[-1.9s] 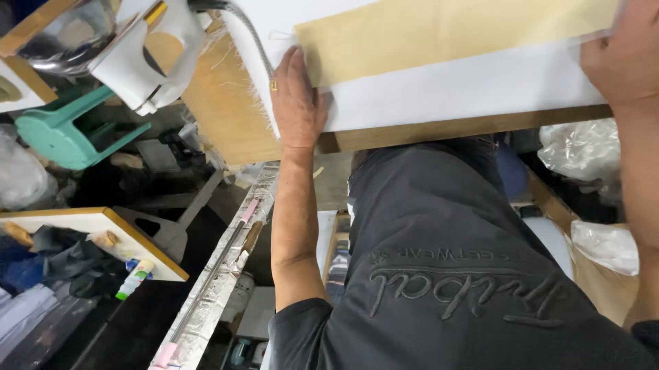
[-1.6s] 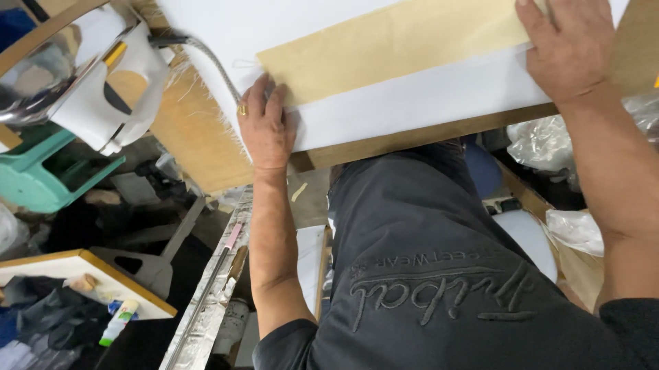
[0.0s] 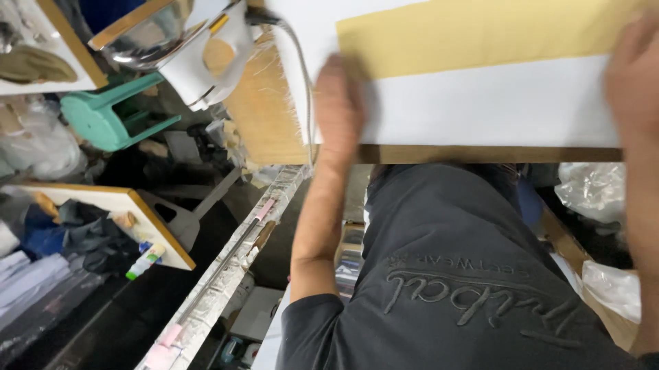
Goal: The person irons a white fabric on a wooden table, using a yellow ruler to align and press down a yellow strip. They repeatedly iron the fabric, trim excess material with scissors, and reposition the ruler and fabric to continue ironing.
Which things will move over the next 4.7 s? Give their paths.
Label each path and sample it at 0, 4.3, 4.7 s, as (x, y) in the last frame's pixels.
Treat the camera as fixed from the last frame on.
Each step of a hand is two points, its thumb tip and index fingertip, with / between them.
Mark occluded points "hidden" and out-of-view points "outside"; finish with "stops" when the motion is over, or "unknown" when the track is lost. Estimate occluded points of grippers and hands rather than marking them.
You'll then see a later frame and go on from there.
narrow white interfacing strip: hidden (476, 19) (508, 17)
left hand: (361, 79)/(347, 56) (363, 44)/(366, 59) (362, 43)/(361, 59)

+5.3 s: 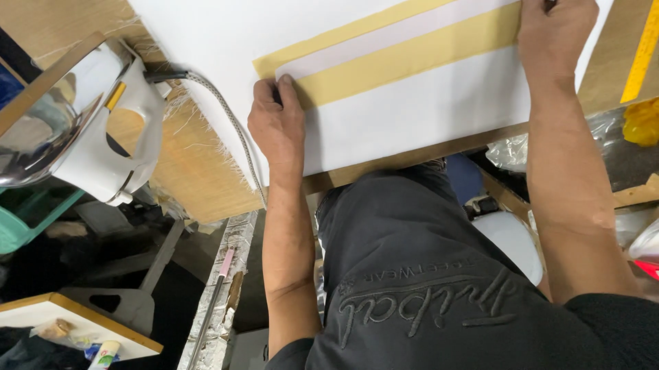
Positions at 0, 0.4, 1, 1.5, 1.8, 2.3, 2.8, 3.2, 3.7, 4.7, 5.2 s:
left hand: (282, 79)/(283, 96) (284, 78)/(282, 94) (286, 78)/(283, 95) (285, 78)/(278, 89) (284, 80)/(278, 91) (286, 81)/(281, 91) (293, 112)/(276, 93) (294, 102)/(282, 82) (297, 98)/(283, 75) (292, 105)/(276, 86) (271, 103)/(247, 94)
right hand: outside/(557, 22) outside/(562, 17) outside/(544, 12) unknown

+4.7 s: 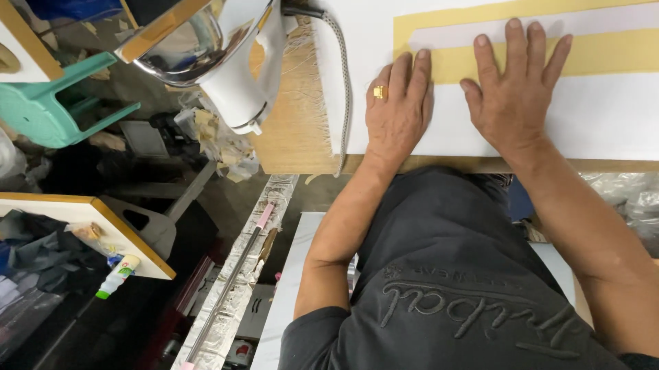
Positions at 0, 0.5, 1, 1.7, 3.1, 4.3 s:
chrome and white clothes iron: (216, 53) (216, 53) (216, 53) (216, 53) (235, 50) (344, 72)
left hand: (427, 78)/(423, 53) (408, 71)/(385, 54) (401, 70)/(396, 57) (339, 98)/(305, 79) (302, 81)/(271, 61) (356, 113)/(324, 98)

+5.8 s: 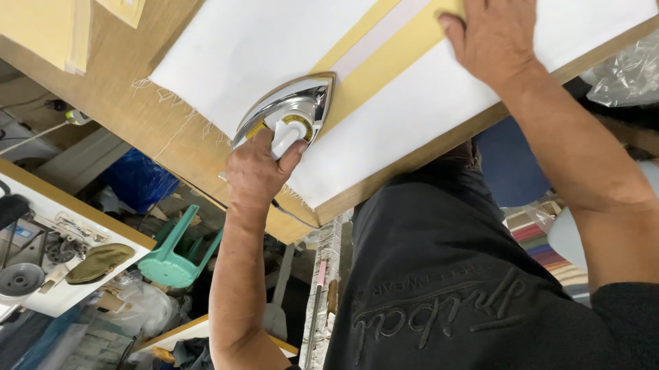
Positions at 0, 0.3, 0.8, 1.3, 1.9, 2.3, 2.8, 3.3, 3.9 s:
chrome and white clothes iron: (285, 121) (286, 119) (275, 133) (281, 126) (287, 121) (288, 119) (292, 115) (294, 113) (297, 108)
left hand: (303, 147)/(270, 149) (303, 145)/(270, 148) (289, 159)/(259, 159) (296, 154)/(264, 153) (300, 148)/(268, 151) (305, 146)/(271, 148) (309, 144)/(275, 139) (312, 140)/(278, 138) (315, 138)/(280, 134)

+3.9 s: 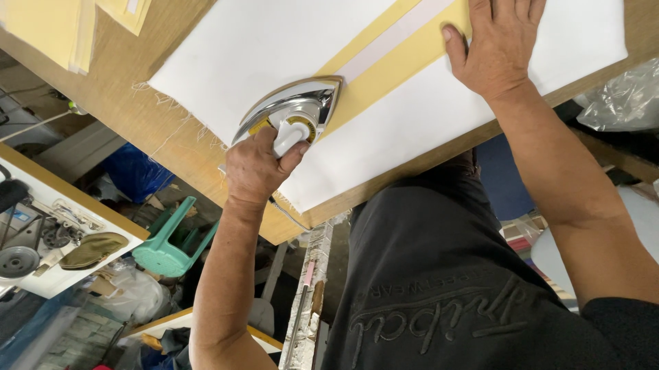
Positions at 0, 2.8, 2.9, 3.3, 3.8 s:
chrome and white clothes iron: (289, 118) (273, 132) (271, 133) (275, 131) (277, 131)
left hand: (305, 147)/(272, 141) (291, 153)/(260, 153) (290, 153)/(258, 155) (288, 155)/(258, 148) (283, 157)/(255, 149)

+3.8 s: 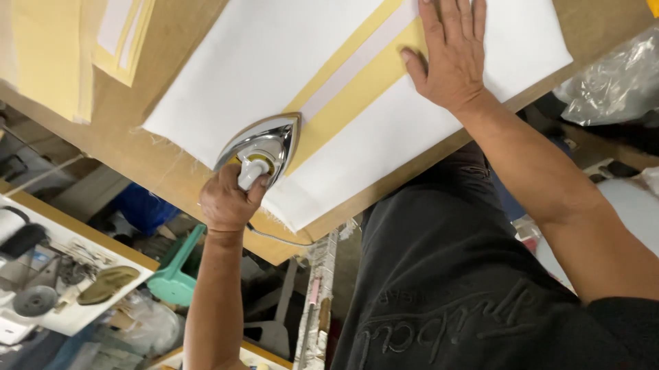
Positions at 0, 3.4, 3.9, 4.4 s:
chrome and white clothes iron: (257, 154) (263, 156) (266, 153) (264, 142)
left hand: (264, 177)/(239, 172) (279, 171)/(252, 167) (282, 169)/(254, 165) (278, 157)/(251, 160)

